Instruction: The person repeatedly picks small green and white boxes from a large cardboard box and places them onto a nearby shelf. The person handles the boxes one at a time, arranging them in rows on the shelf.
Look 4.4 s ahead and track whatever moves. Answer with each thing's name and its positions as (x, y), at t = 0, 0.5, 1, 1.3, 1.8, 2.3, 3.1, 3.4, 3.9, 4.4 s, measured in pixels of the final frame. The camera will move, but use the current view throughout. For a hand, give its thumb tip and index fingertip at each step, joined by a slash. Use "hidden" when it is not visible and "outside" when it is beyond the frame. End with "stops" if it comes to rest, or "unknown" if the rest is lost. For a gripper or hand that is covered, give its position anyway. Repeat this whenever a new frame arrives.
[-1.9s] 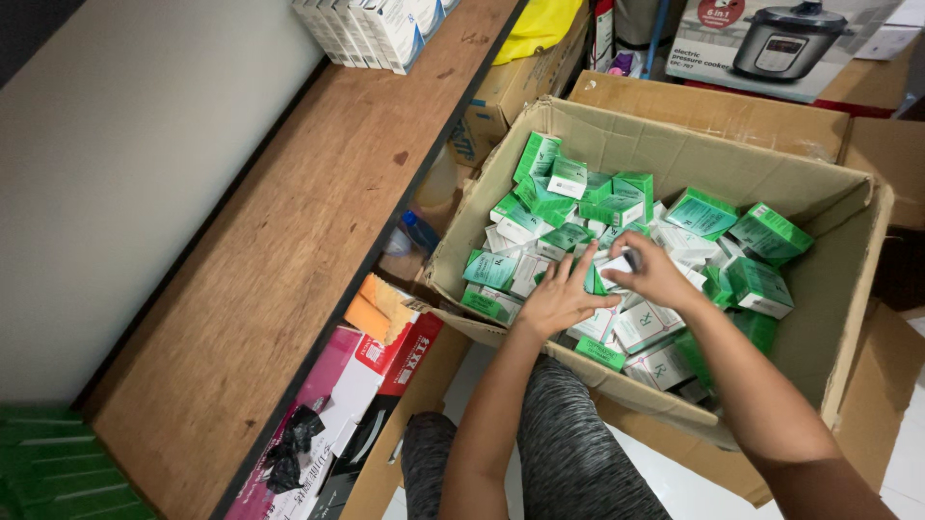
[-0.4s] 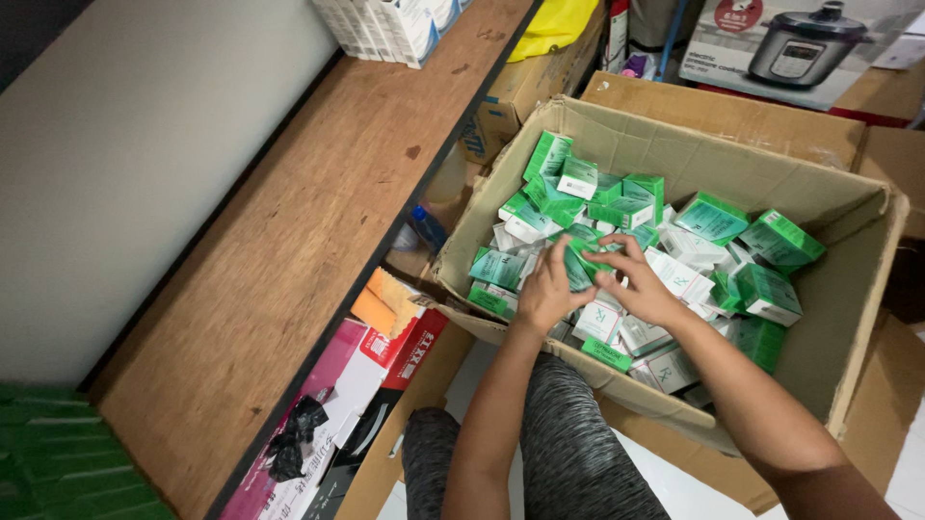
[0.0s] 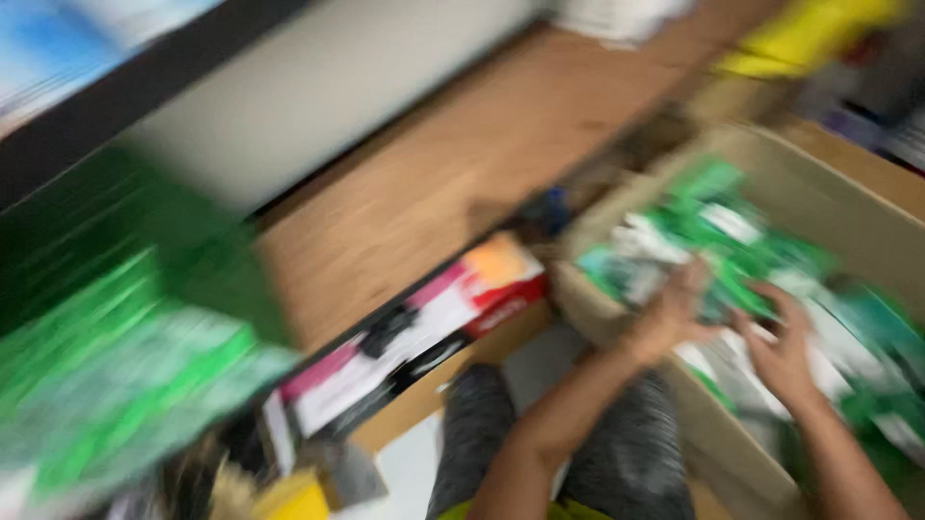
green and white medicine box: (734, 286) (440, 214) (283, 143) hidden hidden hidden hidden hidden hidden hidden
left hand: (723, 332)/(707, 257) (463, 289)/(381, 280) (383, 269)/(338, 249) (389, 259)/(342, 232) (395, 261)/(350, 235) (391, 254)/(353, 227) (403, 255)/(359, 227) (399, 254)/(358, 225) (412, 256)/(384, 237) (723, 296)/(718, 257)
right hand: (737, 316)/(751, 288) (472, 220)/(477, 194) (305, 120)/(305, 93) unknown

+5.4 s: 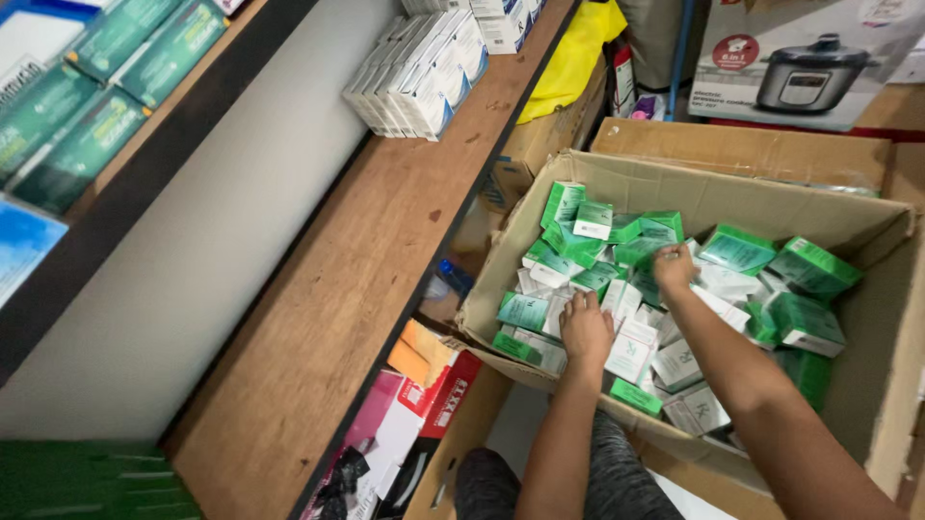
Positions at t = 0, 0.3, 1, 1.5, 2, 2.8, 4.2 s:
green and white medicine box: (645, 243) (621, 260) (620, 300) (621, 309) (626, 311) (627, 315) (621, 310)
left hand: (608, 313)/(593, 296) (620, 298)/(588, 281) (627, 330)/(604, 274) (623, 339)/(612, 282) (619, 338)/(613, 281) (615, 346)/(616, 288) (610, 341)/(605, 286)
right hand: (660, 255)/(676, 239) (641, 293)/(661, 263) (640, 303)/(643, 285) (673, 286)/(668, 261) (645, 314)/(641, 302) (647, 310)/(641, 311) (642, 314)/(659, 281)

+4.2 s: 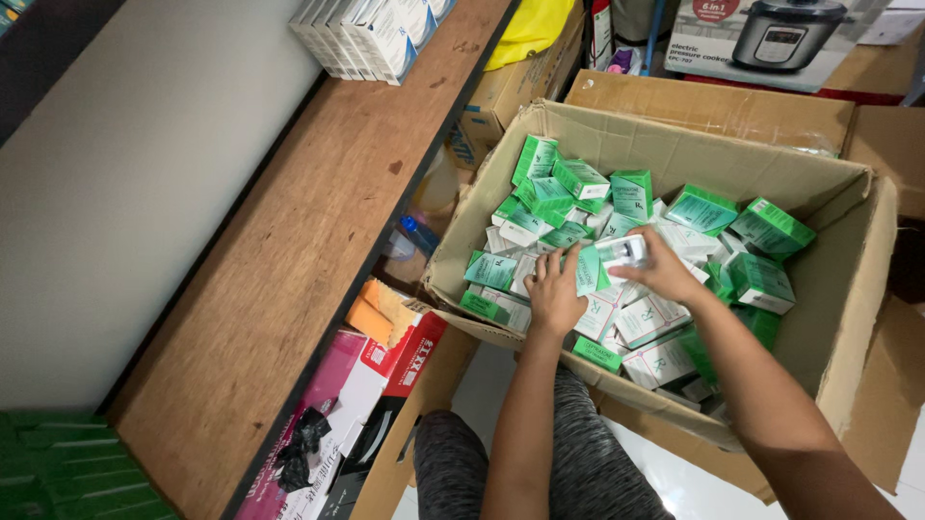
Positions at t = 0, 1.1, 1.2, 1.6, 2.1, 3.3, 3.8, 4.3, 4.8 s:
green and white medicine box: (591, 269) (589, 267) (583, 263) (580, 263) (586, 268) (168, 348) hidden hidden hidden
left hand: (580, 299)/(576, 245) (585, 295)/(578, 243) (583, 290)/(564, 240) (591, 289)/(561, 238) (593, 297)/(588, 239) (228, 406)/(93, 448) outside outside outside
right hand: (612, 272)/(627, 239) (607, 259)/(617, 232) (611, 255)/(620, 236) (626, 238)/(621, 227) (619, 258)/(617, 246) (219, 336)/(194, 309) outside outside outside

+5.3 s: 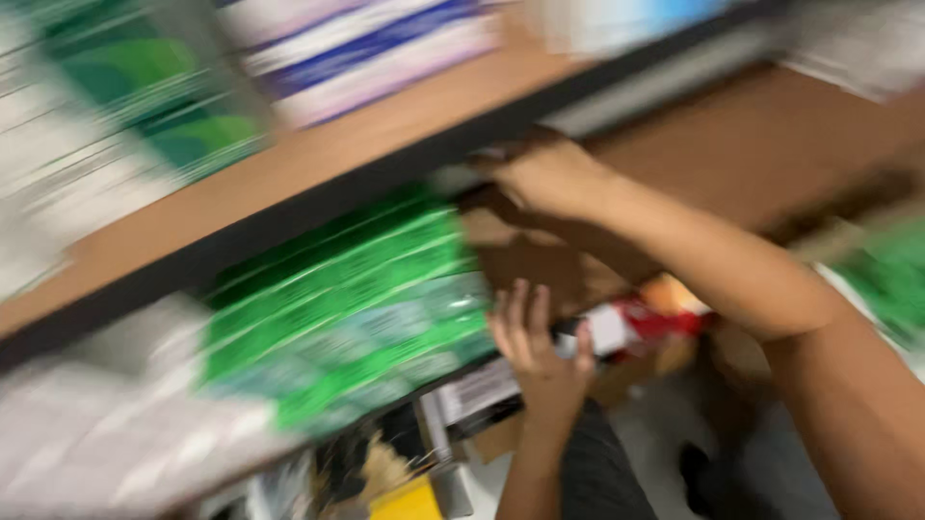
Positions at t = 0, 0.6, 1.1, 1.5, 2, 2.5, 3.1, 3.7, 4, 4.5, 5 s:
left hand: (583, 321)/(540, 287) outside (915, 318)/(916, 285) outside/(917, 273) outside outside outside (915, 372)/outside (922, 373)/outside outside outside
right hand: (503, 184)/(473, 161) outside outside outside outside outside outside outside outside outside outside

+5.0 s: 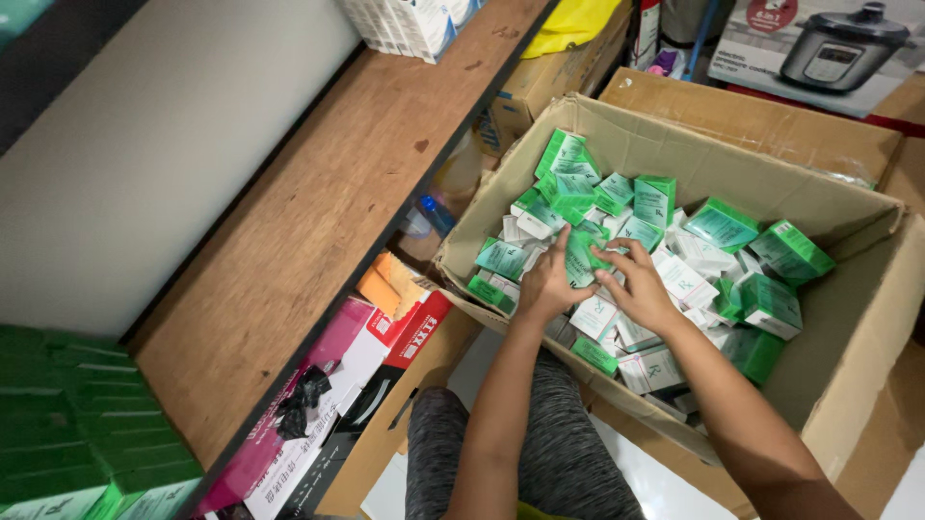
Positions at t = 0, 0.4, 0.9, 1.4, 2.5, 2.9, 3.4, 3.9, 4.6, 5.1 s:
green and white medicine box: (587, 254) (575, 246) (121, 263) hidden hidden hidden hidden hidden hidden hidden
green and white medicine box: (567, 195) (567, 195) (567, 195) (567, 195) (567, 195) (567, 195) (567, 195) (562, 192) (568, 228) (561, 258)
left hand: (597, 289)/(564, 225) (556, 301)/(520, 242) (215, 389)/(111, 427) (149, 480)/outside (160, 481)/outside (170, 469)/(79, 499) (466, 286)/(424, 257) (535, 251)/(512, 219) (572, 276)/(525, 218) (552, 284)/(543, 231)
right hand: (600, 277)/(595, 253) (585, 268)/(597, 244) (169, 258)/(146, 218) outside outside outside (497, 263)/(498, 244) (576, 236)/(572, 210) (580, 234)/(587, 213) (614, 243)/(607, 244)

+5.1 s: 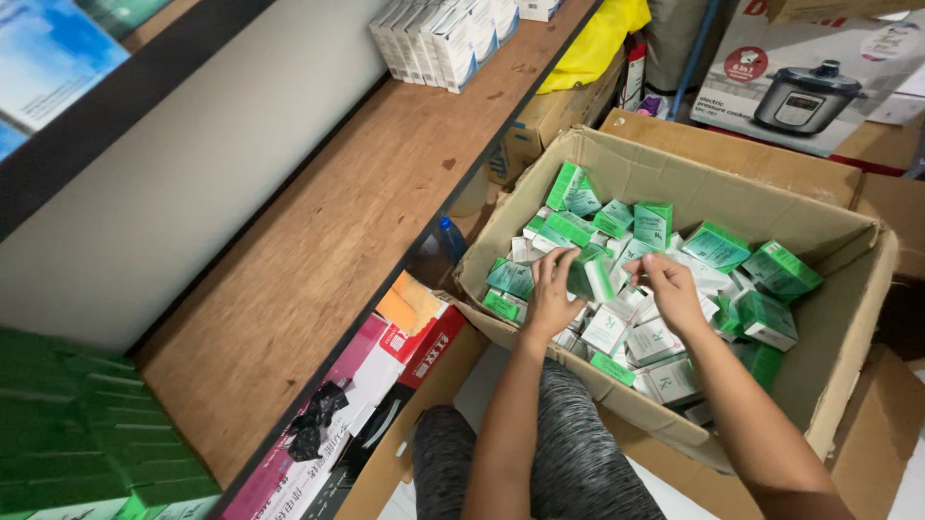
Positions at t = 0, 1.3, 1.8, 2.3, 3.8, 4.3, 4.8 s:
green and white medicine box: (593, 276) (602, 281) (598, 279) (596, 273) (66, 418) hidden hidden
left hand: (584, 301)/(577, 251) (598, 309)/(584, 254) (595, 303)/(581, 253) (595, 303)/(579, 252) (266, 399)/(145, 480) outside outside
right hand: (638, 263)/(631, 265) (629, 286)/(625, 285) (659, 275)/(654, 274) (641, 264)/(640, 253) (181, 382)/(139, 387) outside outside

